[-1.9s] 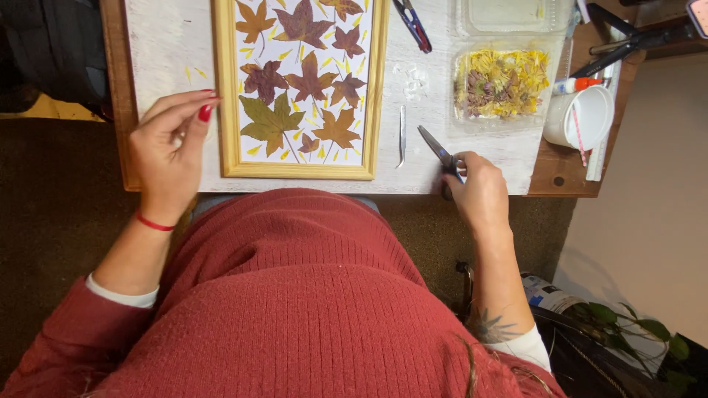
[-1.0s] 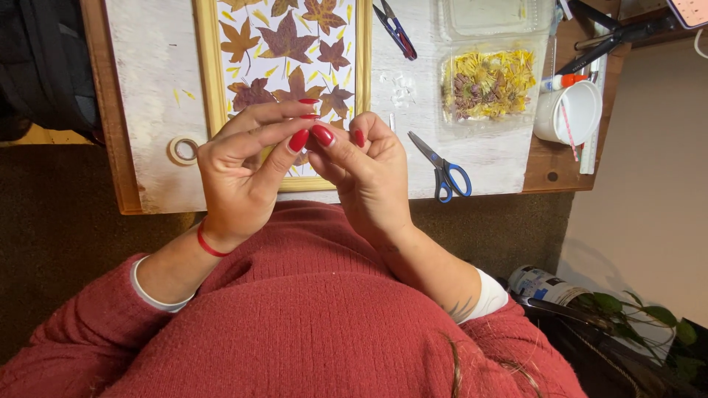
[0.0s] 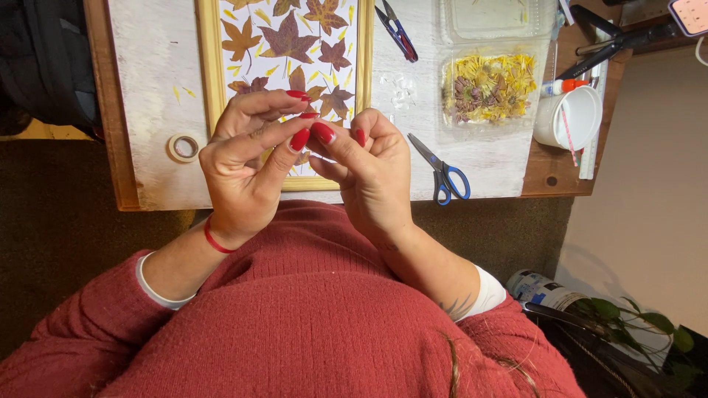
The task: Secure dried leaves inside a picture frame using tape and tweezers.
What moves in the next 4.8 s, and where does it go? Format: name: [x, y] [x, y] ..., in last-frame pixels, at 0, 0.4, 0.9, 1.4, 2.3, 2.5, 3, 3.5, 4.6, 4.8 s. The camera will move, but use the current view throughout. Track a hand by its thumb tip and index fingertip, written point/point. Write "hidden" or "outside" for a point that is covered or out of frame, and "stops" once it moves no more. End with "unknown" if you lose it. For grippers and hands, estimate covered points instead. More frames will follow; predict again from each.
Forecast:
small piece of tape: [311, 125] [310, 124] [309, 125] [306, 125] [304, 124] [303, 123] [301, 119] [306, 119] [317, 111] [316, 112]
left hand: [304, 138]/[310, 118] [304, 139]/[309, 117] [300, 140]/[306, 120] [296, 139]/[306, 122] [298, 138]/[304, 121] [294, 134]/[305, 119] [289, 128]/[300, 113] [295, 133]/[303, 120] [275, 127]/[305, 115] [274, 125]/[299, 118]
right hand: [335, 130]/[359, 140] [334, 131]/[355, 138] [333, 133]/[353, 138] [328, 130]/[356, 141] [328, 130]/[355, 141] [329, 129]/[358, 140] [327, 133]/[354, 131] [332, 127]/[355, 131] [328, 128]/[353, 86] [328, 129]/[348, 92]

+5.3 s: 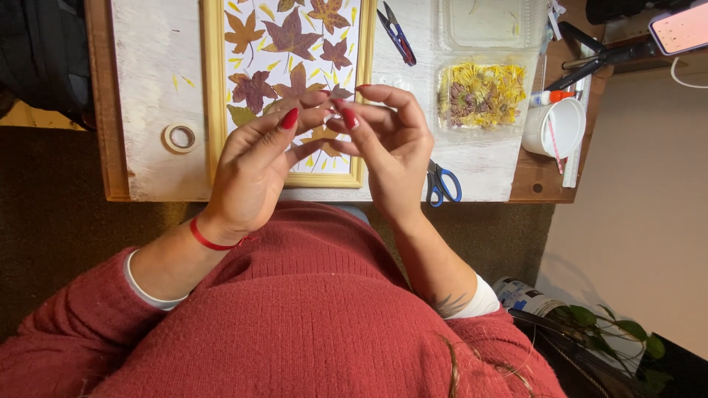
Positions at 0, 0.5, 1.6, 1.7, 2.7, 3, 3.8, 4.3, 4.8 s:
small piece of tape: [333, 107] [320, 116] [326, 115] [325, 114] [330, 119] [326, 109] [333, 88] [327, 95] [340, 135]
left hand: [285, 119]/[313, 112] [299, 125]/[309, 114] [307, 129]/[319, 114] [307, 128]/[320, 115] [303, 136]/[324, 119] [289, 117]/[316, 99] [295, 124]/[327, 92] [234, 82]/[322, 97] [196, 66]/[334, 134]
right hand: [355, 117]/[365, 91] [333, 132]/[341, 119] [337, 125]/[345, 115] [335, 122]/[344, 114] [341, 121]/[347, 116] [333, 122]/[338, 117] [341, 104]/[326, 104] [358, 120]/[368, 110] [347, 134]/[390, 98]

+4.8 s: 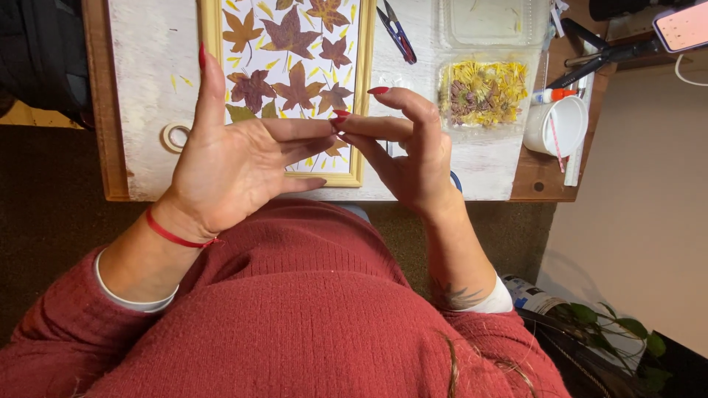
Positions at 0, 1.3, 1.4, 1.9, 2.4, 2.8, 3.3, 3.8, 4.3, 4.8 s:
small piece of tape: [338, 133] [331, 148] [331, 148] [332, 145] [333, 145] [331, 145] [329, 145] [322, 139] stops
left hand: [195, 64]/[333, 132] [314, 158]/[328, 149] [316, 157]/[329, 147] [317, 153]/[329, 144] [313, 151]/[328, 140] [313, 149]/[326, 142] [312, 148]/[328, 140] [308, 144]/[324, 127] [311, 149]/[325, 134] [310, 145]/[323, 135]
right hand: [345, 132]/[388, 96] [345, 154]/[363, 111] [346, 151]/[368, 103] [338, 149]/[379, 79] [339, 148]/[377, 81] [339, 149]/[374, 81] [337, 152]/[372, 81] [331, 146]/[365, 89] [334, 151]/[363, 86] [329, 149]/[375, 76]

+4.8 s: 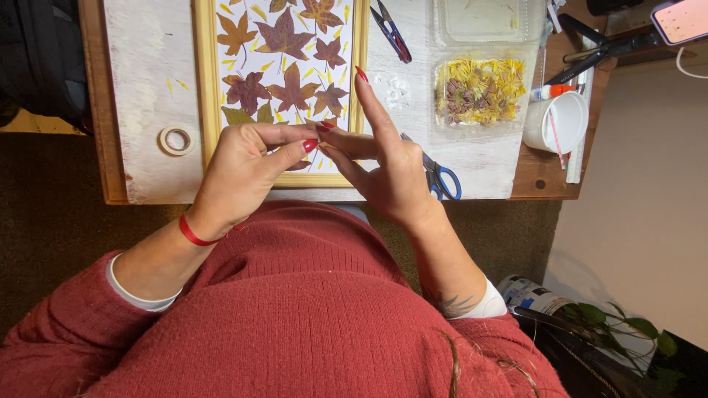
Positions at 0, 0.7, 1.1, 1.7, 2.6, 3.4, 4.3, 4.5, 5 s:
left hand: [305, 146]/[319, 135] [295, 136]/[313, 127] [298, 139]/[313, 130] [297, 139]/[310, 129] [304, 137]/[318, 123] [300, 140]/[312, 131] [299, 143]/[307, 131] [299, 143]/[309, 131] [295, 136]/[307, 125]
right hand: [324, 149]/[367, 75] [320, 156]/[361, 77] [337, 143]/[371, 72] [333, 144]/[369, 74] [323, 144]/[372, 93] [317, 144]/[357, 91] [320, 141]/[365, 90] [322, 141]/[371, 85] [318, 142]/[359, 101]

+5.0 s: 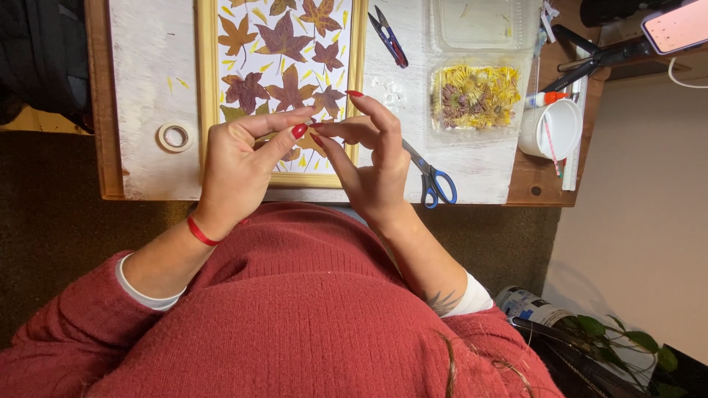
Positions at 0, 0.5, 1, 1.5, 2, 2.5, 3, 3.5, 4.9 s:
metal tweezers: hidden hidden [383, 129] [383, 129] [383, 129] [392, 135] [433, 120] [434, 115] [411, 133]
small piece of tape: [309, 126] [310, 124] [308, 125] [308, 120] [303, 114] [309, 116] [312, 120] [322, 129] [328, 140]
left hand: [296, 130]/[309, 120] [298, 131]/[310, 118] [297, 132]/[310, 119] [293, 127]/[304, 115] [286, 124]/[299, 114] [288, 123]/[303, 117] [292, 128]/[307, 118] [301, 133]/[317, 125] [313, 148]/[325, 135]
right hand: [319, 138]/[360, 96] [316, 133]/[352, 91] [314, 132]/[345, 102] [320, 129]/[372, 65] [385, 150]/[396, 136] [391, 153]/[397, 139] [417, 125]/[413, 118] [408, 118]/[399, 112] [353, 140]/[373, 131]

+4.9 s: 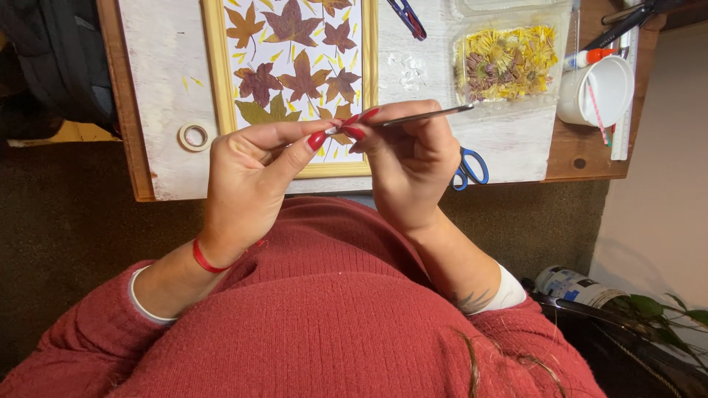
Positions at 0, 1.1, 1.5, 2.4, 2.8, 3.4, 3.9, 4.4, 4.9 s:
metal tweezers: [407, 118] [456, 100] [442, 92] [401, 79] [446, 78] [414, 65] [311, 85] [301, 89] [309, 86]
left hand: [316, 140]/[328, 125] [261, 119]/[271, 99] [264, 141]/[266, 116] [313, 192]/[308, 149] stops
right hand: [359, 128]/[380, 117] [433, 105]/[439, 104] [430, 103]/[431, 102] [406, 104]/[413, 98] [454, 98]/[462, 90] [423, 98]/[430, 91] [329, 116]/[332, 116] [319, 121]/[323, 121] [328, 117]/[331, 113]

